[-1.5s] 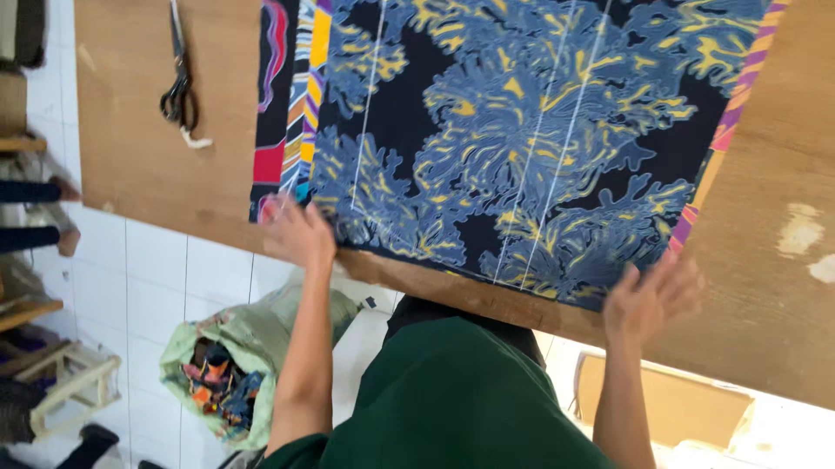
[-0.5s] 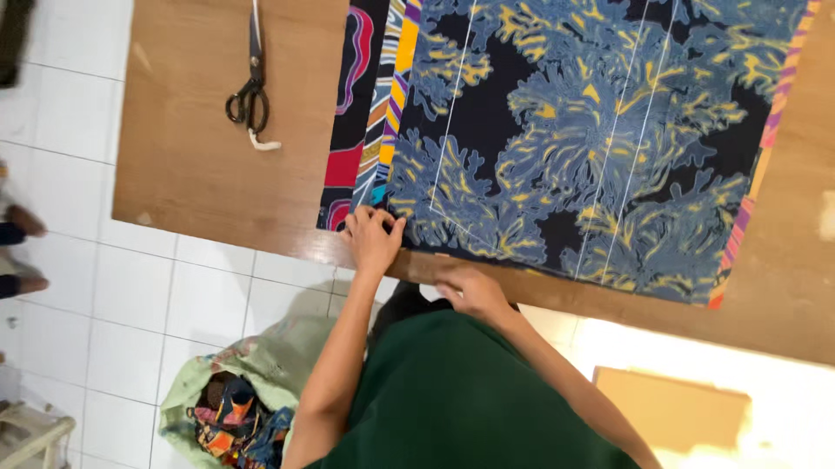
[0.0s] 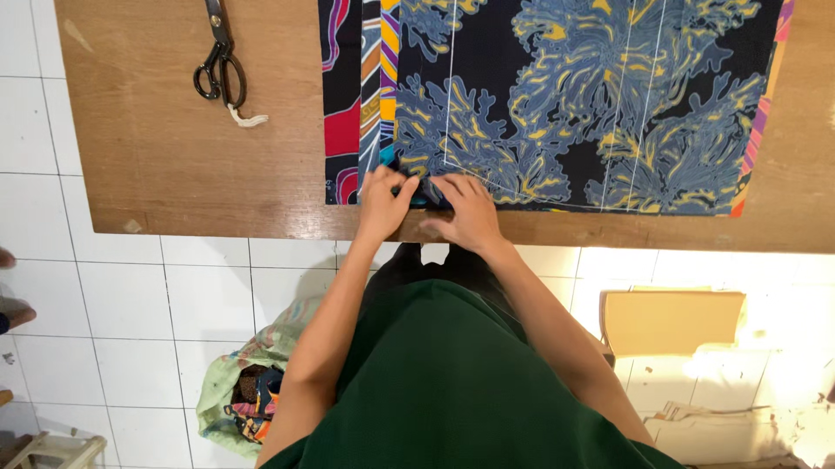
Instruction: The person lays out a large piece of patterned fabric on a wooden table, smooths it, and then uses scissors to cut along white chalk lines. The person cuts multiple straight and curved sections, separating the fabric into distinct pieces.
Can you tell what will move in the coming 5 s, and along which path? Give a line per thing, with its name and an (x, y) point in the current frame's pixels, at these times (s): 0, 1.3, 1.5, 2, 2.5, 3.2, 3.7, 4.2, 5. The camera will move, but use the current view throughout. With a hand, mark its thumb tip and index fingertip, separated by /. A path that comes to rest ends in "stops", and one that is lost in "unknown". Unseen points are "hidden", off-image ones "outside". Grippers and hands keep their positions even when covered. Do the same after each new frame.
large blue patterned fabric with chalk lines: (555, 102) (552, 109) (547, 111) (539, 114) (552, 116) outside stops
left hand: (416, 183)/(408, 188) (388, 201)/(379, 179) (383, 211)/(380, 196) (386, 193)/(377, 193) (381, 178)/(388, 173) (382, 199)/(379, 195) (468, 187)/(476, 155) (585, 166)/(595, 129) (631, 97)/(634, 61)
right hand: (433, 211)/(437, 184) (454, 163)/(459, 159) (461, 165)/(464, 164) (467, 162)/(475, 167) (475, 162)/(481, 166) (441, 216)/(438, 203) (571, 199)/(575, 176) (620, 148)/(649, 115) (693, 87)/(706, 48)

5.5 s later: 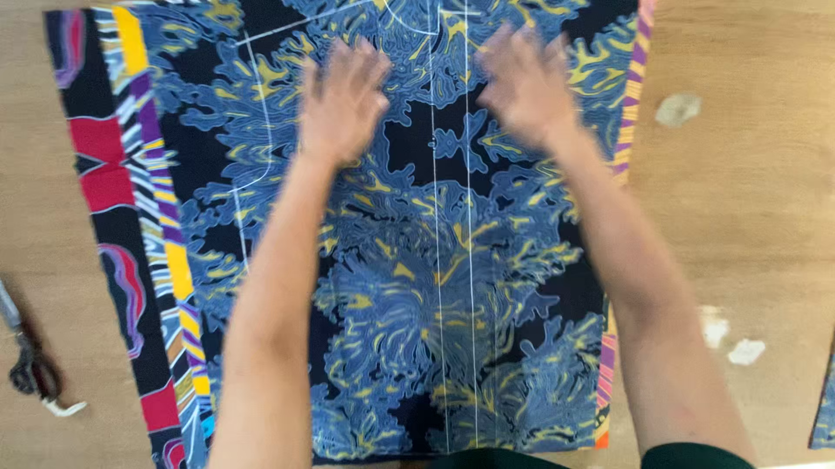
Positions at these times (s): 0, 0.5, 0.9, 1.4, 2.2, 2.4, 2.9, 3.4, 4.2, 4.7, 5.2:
black tailor scissors: (26, 352) (26, 352) (26, 352) (26, 352) (26, 352) (7, 293) (35, 318) (301, 463) outside (321, 464) (322, 445)
left hand: (382, 99)/(381, 55) (338, 89)/(324, 49) (359, 211)/(331, 171) (360, 395)/(340, 371) (78, 425)/(73, 411) (3, 334)/outside (2, 349)/(24, 340) outside (285, 444)/(296, 448) (297, 426)/(292, 450) (293, 426)/(286, 451)
right hand: (484, 99)/(483, 50) (538, 49)/(546, 42) (618, 164)/(660, 132) (553, 372)/(581, 344) (399, 436)/(401, 427) outside outside outside outside outside outside

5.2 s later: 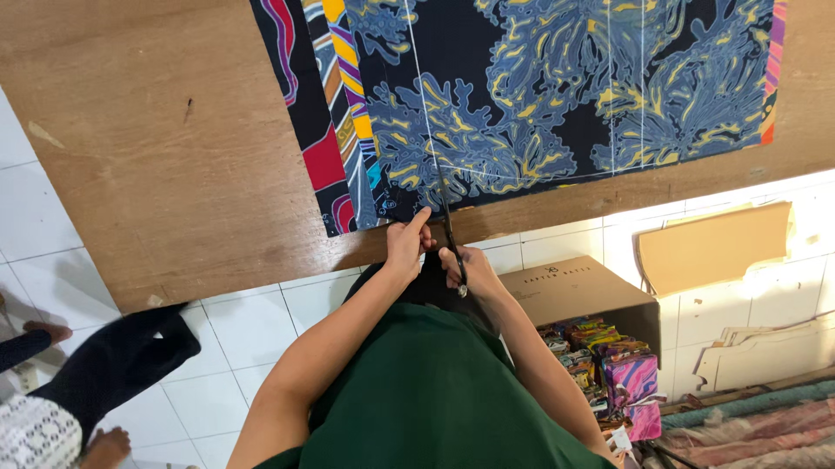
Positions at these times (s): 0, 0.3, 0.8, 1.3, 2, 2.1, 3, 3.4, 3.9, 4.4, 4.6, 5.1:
black tailor scissors: (450, 234) (450, 229) (447, 204) (438, 164) (431, 120) (426, 97) (414, 15) outside outside outside outside outside
left hand: (425, 209)/(422, 234) (426, 208)/(423, 234) (426, 207)/(423, 231) (424, 208)/(422, 232) (423, 204)/(416, 230) (423, 206)/(416, 231) (421, 200)/(416, 229) (419, 199)/(416, 228) (419, 198)/(414, 227) (425, 168)/(434, 131) (419, 173)/(428, 135) (412, 178)/(422, 142)
right hand: (441, 248)/(445, 268) (442, 245)/(450, 267) (437, 214)/(445, 237) (429, 176)/(437, 202) (417, 125)/(429, 159) (416, 107)/(426, 143) (399, 27)/(412, 70) outside/(406, 40) outside outside outside outside

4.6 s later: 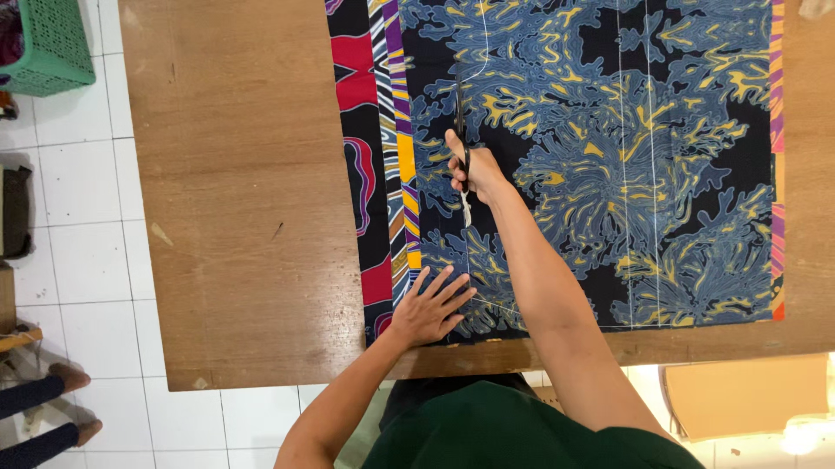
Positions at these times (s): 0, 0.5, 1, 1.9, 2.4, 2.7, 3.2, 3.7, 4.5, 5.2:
black tailor scissors: (462, 133) (455, 108) (452, 75) (443, 12) (443, 4) (533, 178) (590, 346) (670, 373) (665, 359) (660, 347)
fabric strip with red and yellow border: hidden hidden hidden hidden hidden (399, 136) (379, 171) (378, 202) stops
left hand: (462, 318)/(474, 289) (456, 321)/(468, 293) (455, 322)/(467, 293) (445, 318)/(458, 290) (446, 317)/(459, 290) (450, 246)/(452, 212) (414, 260)/(417, 225) (567, 337)/(571, 321) (618, 301)/(621, 315) (627, 301)/(627, 319)
right hand: (450, 134)/(455, 167) (442, 111)/(450, 144) (437, 78)/(449, 113) (426, 7)/(435, 37) (426, 12)/(438, 38) (518, 193)/(525, 215) (575, 359)/(573, 378) (652, 387)/(643, 405) (665, 372)/(658, 387) (656, 364)/(660, 382)

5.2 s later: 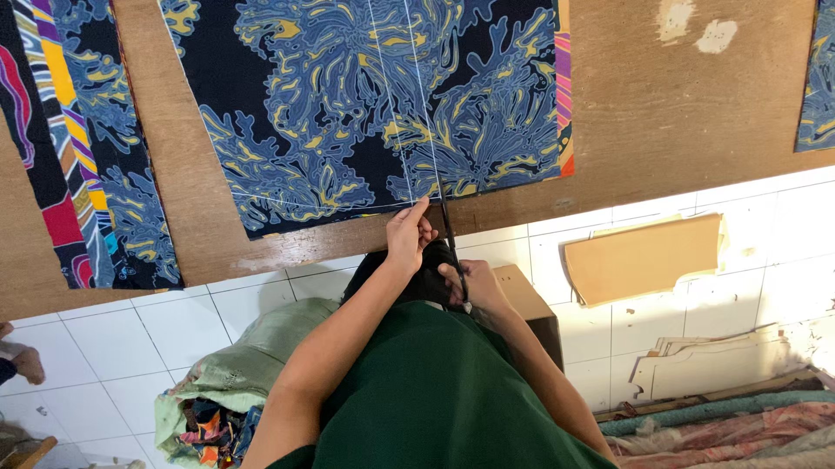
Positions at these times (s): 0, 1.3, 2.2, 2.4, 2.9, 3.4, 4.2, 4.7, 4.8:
black tailor scissors: (453, 248) (438, 167) (422, 102) (427, 99) (427, 69) (417, 16) outside outside outside
left hand: (422, 199)/(422, 220) (420, 203)/(421, 221) (420, 199)/(416, 218) (420, 198)/(414, 218) (443, 216)/(441, 207) (433, 201)/(453, 176) (426, 202)/(448, 174) stops
right hand: (441, 267)/(451, 285) (429, 183)/(435, 207) (410, 111)/(421, 143) (412, 102)/(423, 139) (419, 80)/(429, 122) (409, 29)/(416, 75) outside/(403, 9) outside outside

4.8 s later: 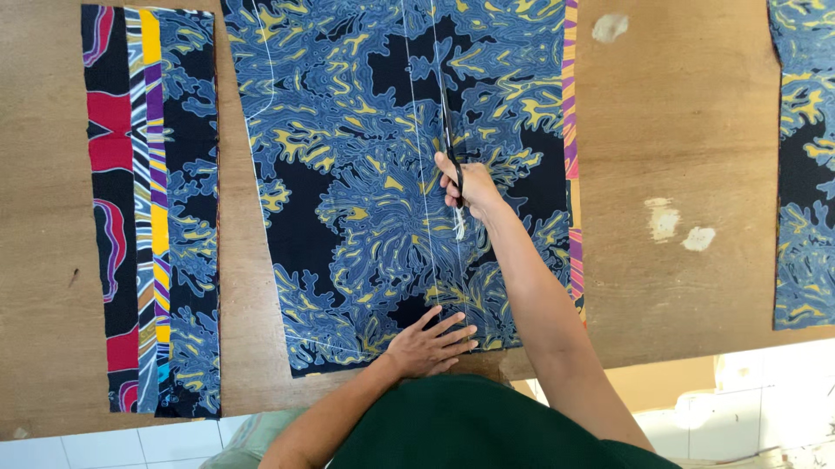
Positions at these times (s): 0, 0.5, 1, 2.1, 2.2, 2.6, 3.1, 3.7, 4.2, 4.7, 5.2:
black tailor scissors: (449, 143) (445, 115) (443, 80) (439, 11) (437, 7) (486, 56) (499, 121) (551, 277) (504, 375) (544, 336) (566, 342)
fabric strip with pink and orange border: hidden hidden hidden hidden hidden hidden (520, 169) (566, 214) stops
left hand: (457, 362)/(476, 340) (456, 362)/(475, 341) (457, 362)/(475, 340) (457, 349)/(485, 343) (454, 350)/(485, 346) (462, 355)/(486, 344) (505, 330)/(518, 296) (377, 327)/(366, 299) (377, 338)/(367, 312) (469, 365)/(471, 355) (494, 345)/(500, 343)
right hand: (438, 152)/(446, 182) (433, 121)/(442, 154) (428, 86)/(439, 123) (431, 3)/(438, 51) (425, 1)/(435, 46) (461, 86)/(486, 103) (492, 154)/(524, 138) (546, 300)/(539, 304) (497, 406)/(519, 412) (557, 360)/(577, 356) (576, 359)/(592, 350)

